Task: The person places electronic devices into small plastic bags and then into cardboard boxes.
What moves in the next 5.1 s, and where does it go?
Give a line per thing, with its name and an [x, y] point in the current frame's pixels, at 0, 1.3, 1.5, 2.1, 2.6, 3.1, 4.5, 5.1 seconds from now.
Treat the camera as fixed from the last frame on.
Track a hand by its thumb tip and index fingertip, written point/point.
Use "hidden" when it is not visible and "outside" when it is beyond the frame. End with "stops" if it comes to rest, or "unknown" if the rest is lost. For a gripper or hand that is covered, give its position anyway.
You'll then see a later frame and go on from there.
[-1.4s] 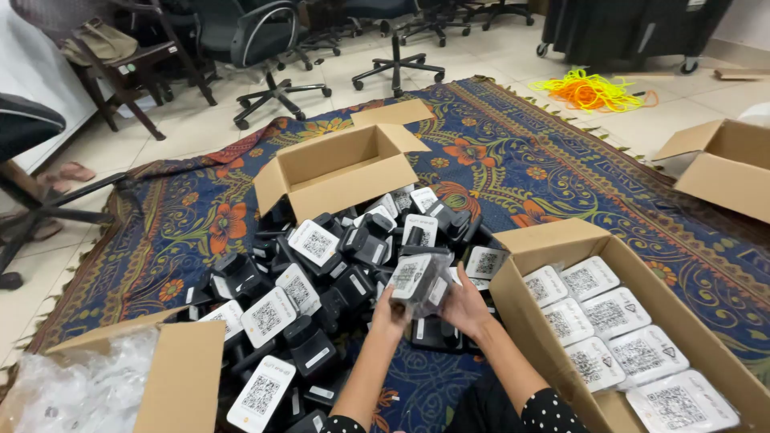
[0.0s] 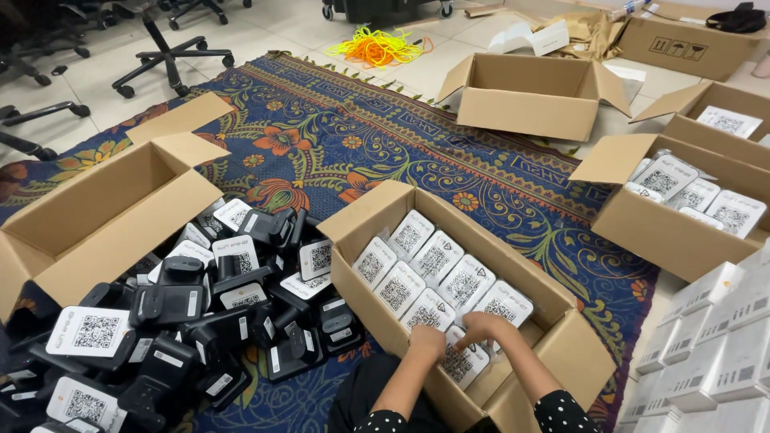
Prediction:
left hand: [437, 352]/[436, 348] outside outside outside outside outside outside outside
right hand: [458, 352]/[469, 335] outside outside outside outside outside outside outside

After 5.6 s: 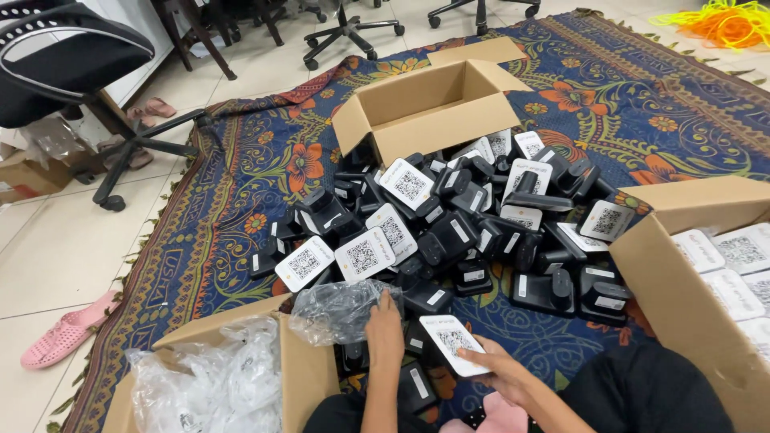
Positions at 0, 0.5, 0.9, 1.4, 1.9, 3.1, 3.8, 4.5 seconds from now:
black device with white QR code face: [455, 344] [511, 303] [525, 280] [528, 289] [537, 303] [494, 330] [499, 343] [491, 341]
small clear plastic bag: [340, 310] [333, 308] [445, 286] [465, 253] [475, 270] [497, 321] [501, 321] [492, 321]
left hand: [389, 322]/[386, 298] [371, 305]/[370, 295] [437, 257]/[456, 236] [493, 260]/[500, 239] [487, 282]/[505, 245] [529, 333]/[525, 292] [457, 272]/[462, 269] [479, 295]/[482, 291]
right hand: [462, 348]/[458, 341] [517, 323]/[515, 305] [537, 296]/[517, 278] [541, 295]/[529, 287] [552, 304]/[543, 291] [494, 303]/[499, 299] [548, 286]/[544, 280] [516, 304]/[507, 294]

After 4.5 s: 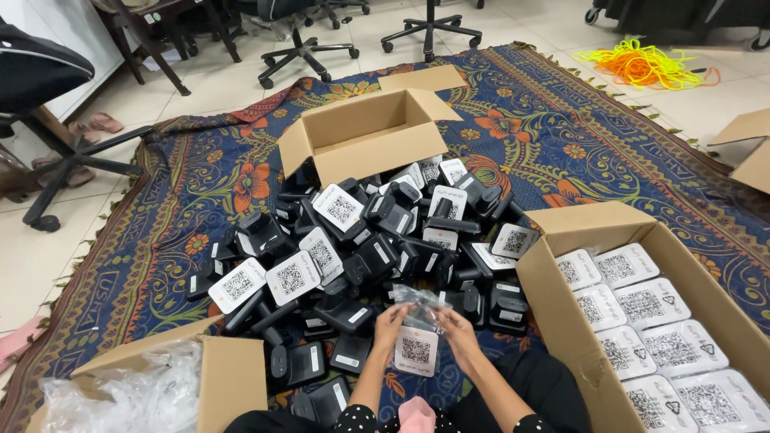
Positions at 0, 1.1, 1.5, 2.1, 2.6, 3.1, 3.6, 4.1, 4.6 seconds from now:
black device with white QR code face: [416, 349] [425, 356] [420, 334] [446, 285] [623, 259] [640, 251] [616, 261] [634, 262] [634, 262]
small clear plastic bag: [417, 331] [425, 352] [420, 334] [446, 285] [625, 261] [643, 250] [619, 261] [638, 261] [638, 261]
left hand: [407, 307]/[412, 303] [424, 350]/[434, 324] [412, 323]/[401, 313] [424, 298]/[429, 294] [583, 279]/[567, 257] [618, 295]/[618, 274] [606, 309]/[615, 281] [571, 287]/[577, 261] [467, 273]/[463, 254]
right hand: [438, 314]/[433, 305] [433, 321]/[427, 322] [449, 321]/[447, 324] [453, 301]/[460, 280] [616, 280]/[640, 259] [636, 269]/[673, 248] [605, 288]/[611, 295] [596, 284]/[648, 280] [472, 267]/[477, 250]

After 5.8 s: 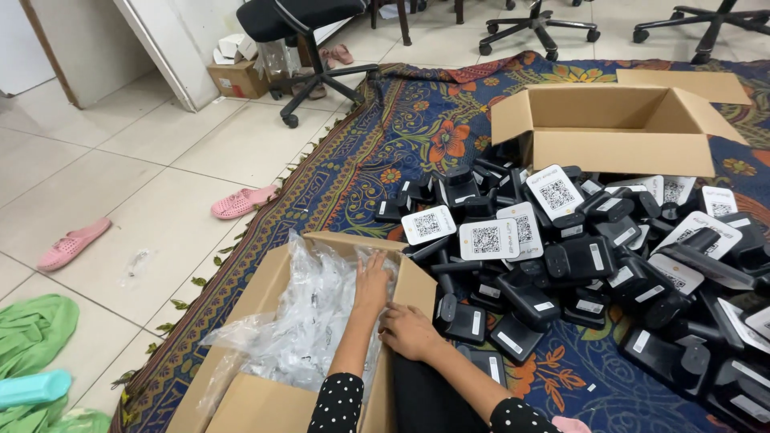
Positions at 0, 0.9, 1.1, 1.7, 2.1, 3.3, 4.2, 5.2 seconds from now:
black device with white QR code face: [528, 300] [528, 300] [528, 300] [528, 300] [528, 300] [522, 311] [624, 348] [624, 340]
small clear plastic bag: [371, 267] [443, 255] [535, 287] [603, 354] [605, 342] [526, 274] [579, 330] [638, 342]
cardboard box of plastic bags: [307, 339] [387, 269] stops
left hand: [385, 282]/[391, 278] [451, 245]/[446, 246] [530, 272]/[537, 276] [613, 375]/[615, 377] [601, 362]/[603, 352] [498, 269]/[503, 252] [599, 304]/[620, 301] [642, 405]/[666, 390]
right hand: [383, 338]/[386, 329] [448, 328]/[457, 308] [546, 343]/[544, 332] [604, 380]/[644, 369] [646, 384]/[653, 357] [543, 333]/[541, 298] [666, 376]/[637, 364] [649, 375]/[633, 362]

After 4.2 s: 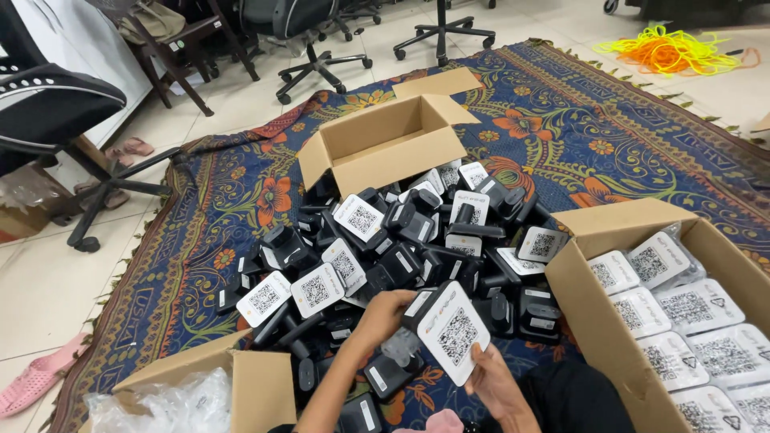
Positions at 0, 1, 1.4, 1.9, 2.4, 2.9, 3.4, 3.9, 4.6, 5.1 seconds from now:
black device with white QR code face: [449, 331] [452, 320] [457, 298] [461, 306] [453, 300] [461, 300] [446, 322] [445, 356] [458, 358] [449, 376]
small clear plastic bag: [403, 340] [456, 320] [463, 301] [457, 301] [449, 295] [465, 303] [464, 321] [449, 346] [460, 344] [452, 359]
left hand: [408, 310]/[422, 298] [466, 378]/[475, 356] [443, 320]/[427, 302] [408, 275]/[410, 278] [484, 312]/[453, 276] [495, 370]/[501, 344] [489, 348]/[499, 331] [478, 333]/[466, 292] [445, 321]/[453, 319] [426, 329]/[430, 312]
right hand: [476, 341]/[458, 341] [479, 338]/[469, 332] [474, 329]/[476, 313] [486, 342]/[476, 330] [480, 341]/[476, 325] [489, 332]/[479, 323] [472, 342]/[477, 336] [474, 340]/[463, 329] [471, 349]/[468, 343] [481, 328]/[477, 327]

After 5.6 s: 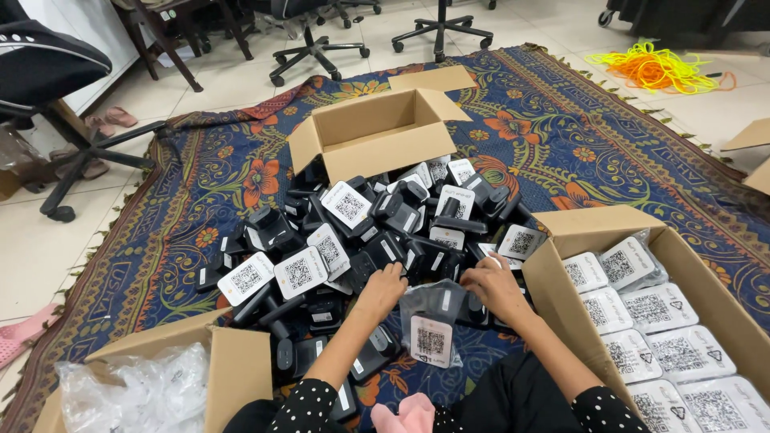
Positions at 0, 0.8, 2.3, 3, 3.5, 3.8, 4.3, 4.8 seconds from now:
black device with white QR code face: [431, 338] [429, 345] [422, 326] [571, 262] [671, 296] [649, 296] [653, 288] [653, 288]
small clear plastic bag: [432, 322] [430, 329] [422, 326] [572, 263] [672, 298] [651, 297] [653, 287] [653, 287]
left hand: [395, 291]/[398, 289] [409, 304]/[416, 308] [412, 314]/[404, 307] [529, 267]/[536, 263] [639, 310]/[640, 309] [634, 316]/[629, 306] [585, 292]/[581, 278] [352, 268]/[350, 258]
right hand: [468, 289]/[465, 284] [446, 316]/[438, 315] [454, 321]/[454, 325] [570, 283]/[574, 268] [663, 316]/[690, 306] [639, 321]/[665, 313] [611, 295]/[669, 308] [371, 275]/[373, 257]

